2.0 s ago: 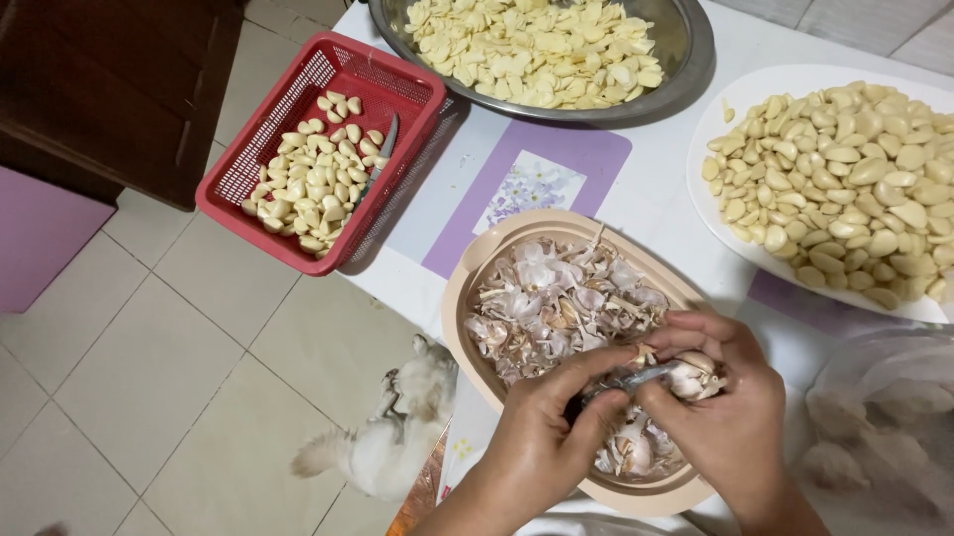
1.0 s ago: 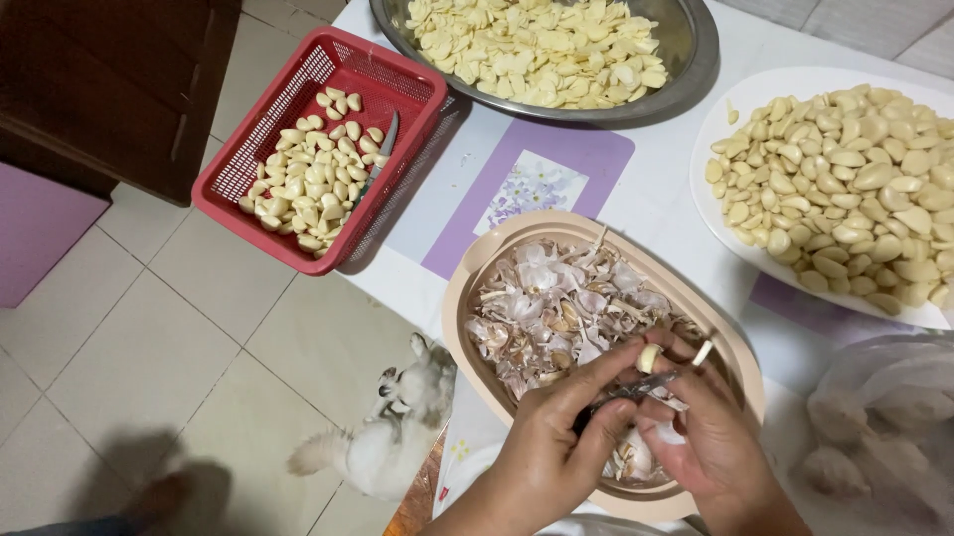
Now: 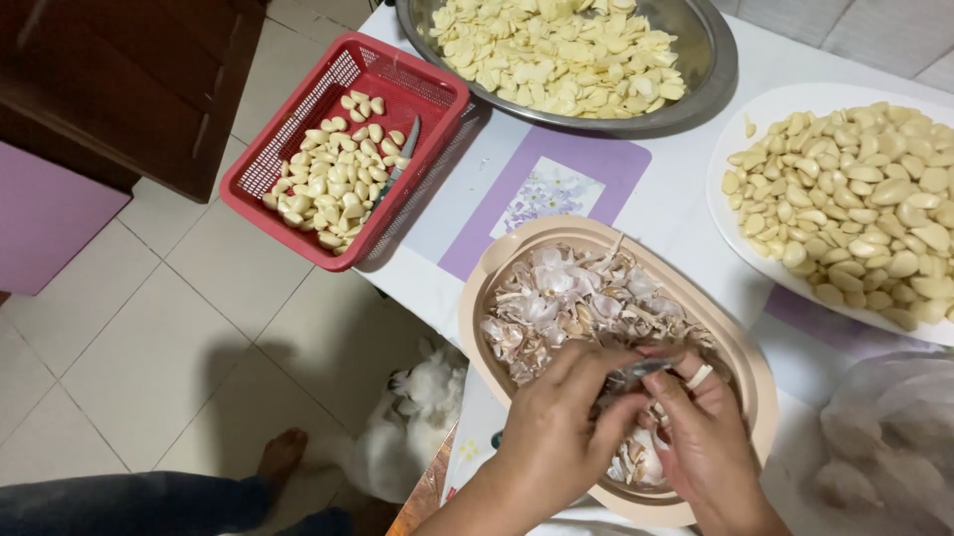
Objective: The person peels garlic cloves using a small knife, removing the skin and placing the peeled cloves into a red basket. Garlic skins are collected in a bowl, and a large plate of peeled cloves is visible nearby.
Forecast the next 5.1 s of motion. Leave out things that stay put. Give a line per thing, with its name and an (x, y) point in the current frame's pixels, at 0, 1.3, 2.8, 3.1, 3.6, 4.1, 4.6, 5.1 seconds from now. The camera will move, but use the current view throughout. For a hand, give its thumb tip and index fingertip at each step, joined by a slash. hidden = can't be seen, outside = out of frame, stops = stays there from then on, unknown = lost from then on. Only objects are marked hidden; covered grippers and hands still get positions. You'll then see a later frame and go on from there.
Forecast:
small knife with green handle: (626, 374) (614, 370) (677, 350) (681, 347) (671, 334) (634, 353) (645, 365) (695, 371)
garlic bulb with stem: (678, 390) (684, 397) (697, 374) (699, 367) (694, 367) (723, 367) (727, 381) (732, 389)
left hand: (638, 398)/(635, 358) (638, 400)/(640, 377) (678, 378)/(672, 365) (669, 375)/(674, 351) (669, 362)/(674, 359) (681, 333)/(690, 316) (698, 347)/(685, 357) (705, 394)/(726, 340)
right hand: (649, 377)/(646, 356) (646, 397)/(643, 387) (680, 377)/(676, 354) (671, 381)/(674, 354) (672, 379)/(671, 361) (724, 368)/(714, 348) (693, 376)/(687, 358) (731, 368)/(725, 336)

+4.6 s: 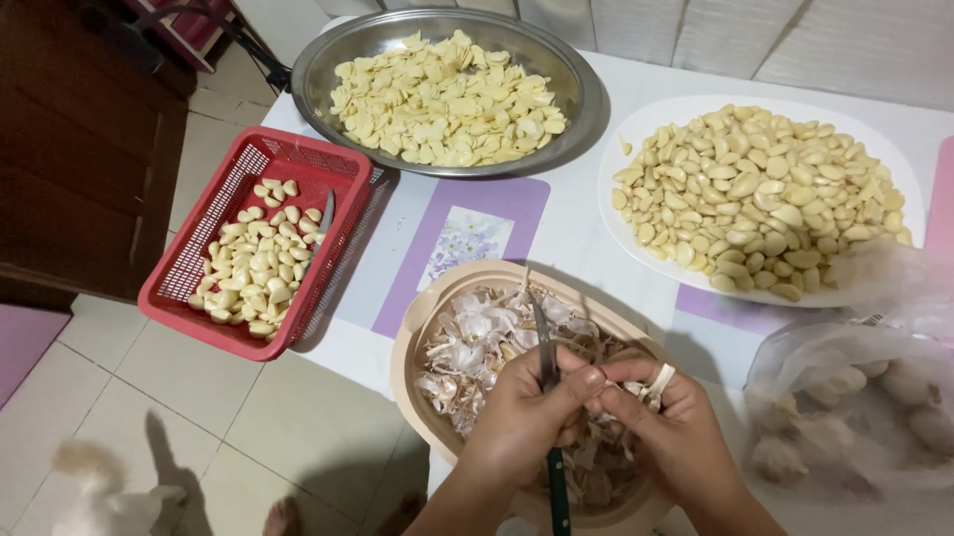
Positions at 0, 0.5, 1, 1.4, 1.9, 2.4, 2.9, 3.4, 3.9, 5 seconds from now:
small knife with green handle: (550, 399) (587, 398) (583, 403) (584, 405) (586, 406) (596, 395) (582, 395) (577, 402) (558, 432) (576, 403)
garlic bulb with stem: (638, 396) (644, 403) (644, 406) (641, 409) (643, 412) (629, 415) (623, 413) (619, 411) (622, 412) (633, 411)
left hand: (593, 373)/(584, 384) (599, 418)/(609, 362) (597, 420)/(617, 370) (596, 422)/(616, 376) (592, 424)/(616, 379) (589, 418)/(605, 378) (582, 410)/(599, 382) (573, 408)/(590, 379) (561, 400)/(575, 367) (577, 421)/(591, 382)
right hand: (608, 397)/(601, 380) (639, 382)/(629, 353) (641, 387)/(622, 354) (640, 388)/(620, 353) (640, 392)/(621, 356) (629, 390)/(617, 354) (621, 390)/(614, 358) (615, 376)/(597, 358) (627, 381)/(613, 355) (600, 398)/(590, 366)

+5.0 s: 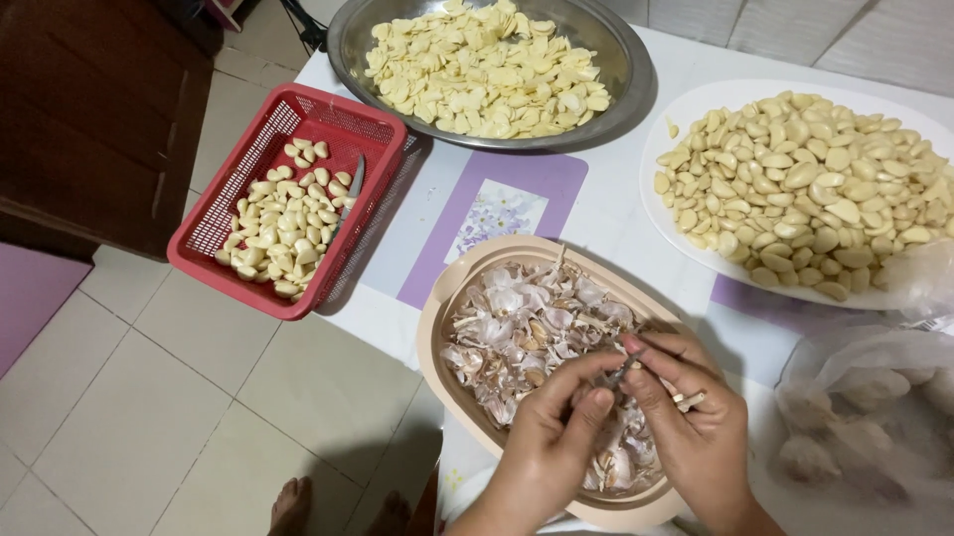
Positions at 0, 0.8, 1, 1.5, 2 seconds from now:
small knife with green handle: (608, 383) (609, 384) (608, 384) (594, 396) (586, 378)
left hand: (609, 401)/(626, 362) (610, 411)/(626, 362) (606, 408)/(629, 367) (594, 390)/(612, 356) (589, 397)/(602, 347)

